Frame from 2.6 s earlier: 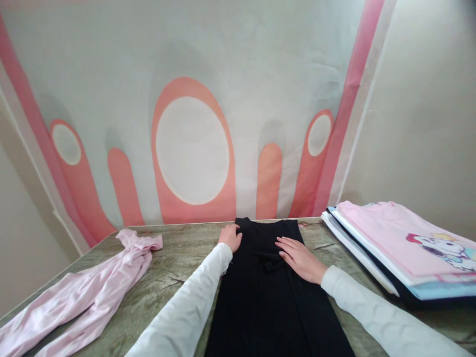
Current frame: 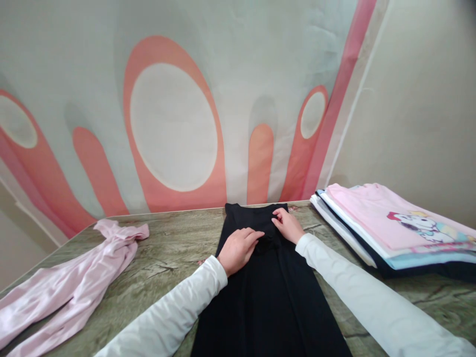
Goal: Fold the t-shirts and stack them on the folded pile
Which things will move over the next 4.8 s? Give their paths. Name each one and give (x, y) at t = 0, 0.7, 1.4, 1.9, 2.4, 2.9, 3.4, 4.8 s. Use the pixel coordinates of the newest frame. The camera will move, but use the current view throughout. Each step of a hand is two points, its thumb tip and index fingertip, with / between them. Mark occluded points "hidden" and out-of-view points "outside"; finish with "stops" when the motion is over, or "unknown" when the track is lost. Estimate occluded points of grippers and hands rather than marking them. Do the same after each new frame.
black t-shirt: (265, 281) (263, 276) (262, 273) (265, 276) (263, 280) (263, 281) (265, 286) (267, 293)
left hand: (258, 244)/(265, 237) (237, 235)/(244, 227) (227, 218)/(225, 217) (227, 212)/(227, 207) (225, 210)/(225, 206) (227, 211)/(225, 210) (228, 218)/(224, 211) (232, 226)/(230, 217)
right hand: (275, 220)/(274, 215) (276, 220)/(274, 215) (267, 228)/(263, 224) (267, 229)/(263, 225) (268, 229)/(263, 224) stops

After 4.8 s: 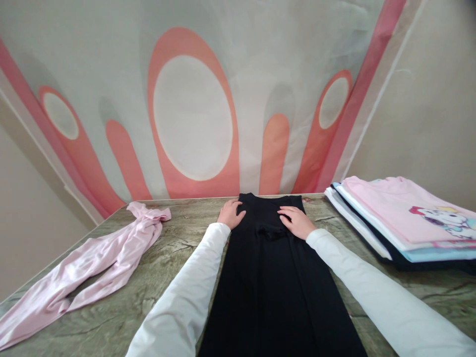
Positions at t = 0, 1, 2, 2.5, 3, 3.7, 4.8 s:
left hand: (244, 212)/(243, 204) (272, 242)/(274, 225) (241, 267)/(246, 243) (249, 318)/(256, 304) (220, 223)/(219, 218) (233, 207)/(230, 195) (229, 206)/(227, 199)
right hand: (282, 217)/(277, 213) (287, 213)/(284, 211) (288, 211)/(290, 209) (280, 212)/(281, 210) (273, 217)/(269, 210) (247, 272)/(238, 252) (264, 244)/(257, 240)

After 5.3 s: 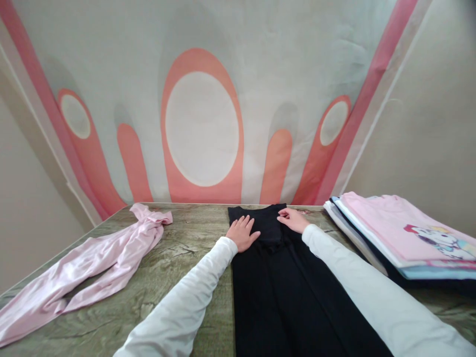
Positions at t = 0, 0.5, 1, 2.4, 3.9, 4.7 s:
left hand: (259, 234)/(254, 220) (238, 221)/(233, 213) (255, 228)/(253, 219) (252, 229)/(256, 218) (263, 255)/(263, 247) (263, 255)/(264, 248)

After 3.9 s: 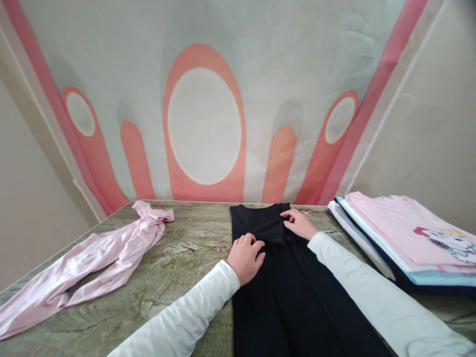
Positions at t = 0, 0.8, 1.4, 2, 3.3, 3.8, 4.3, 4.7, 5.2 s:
left hand: (264, 255)/(265, 246) (264, 255)/(266, 248) (264, 255)/(266, 246) (264, 256)/(265, 247) (265, 261)/(262, 241) (252, 250)/(243, 232) (234, 214)/(230, 222) (231, 214)/(230, 217) (251, 221)/(246, 213)
right hand: (287, 222)/(282, 216) (287, 217)/(282, 216) (279, 243)/(273, 243) (287, 245)/(279, 245) (292, 224)/(288, 219) stops

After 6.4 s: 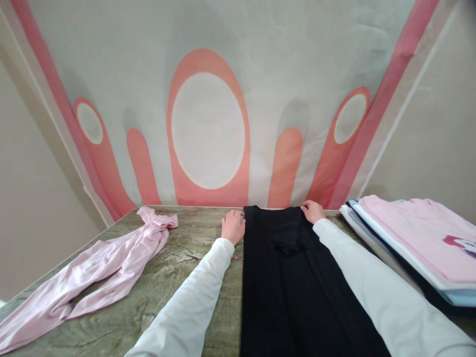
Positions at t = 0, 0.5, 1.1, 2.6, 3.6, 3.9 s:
black t-shirt: (296, 284) (302, 289) (303, 295) (308, 307) (302, 295) (271, 292)
left hand: (245, 221)/(244, 215) (264, 234)/(261, 221) (248, 226)/(249, 220) (266, 355)/(266, 335) outside (215, 286)/(213, 283)
right hand: (302, 207)/(302, 205) (312, 206)/(314, 205) (303, 238)/(297, 231) (305, 239)/(298, 232) unknown

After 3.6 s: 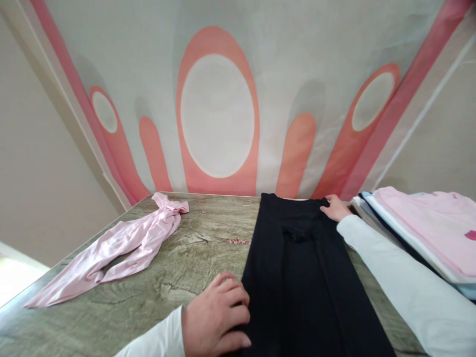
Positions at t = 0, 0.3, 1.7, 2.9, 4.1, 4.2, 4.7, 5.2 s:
black t-shirt: (305, 276) (275, 273) (273, 284) (275, 282) (275, 276) (276, 275) (271, 277) (275, 269)
left hand: (251, 344)/(249, 327) (223, 264)/(221, 261) (205, 284)/(217, 271) (183, 274)/(203, 257) (204, 295)/(219, 272) (210, 298)/(221, 272) (200, 282)/(205, 280) (210, 296)/(209, 298)

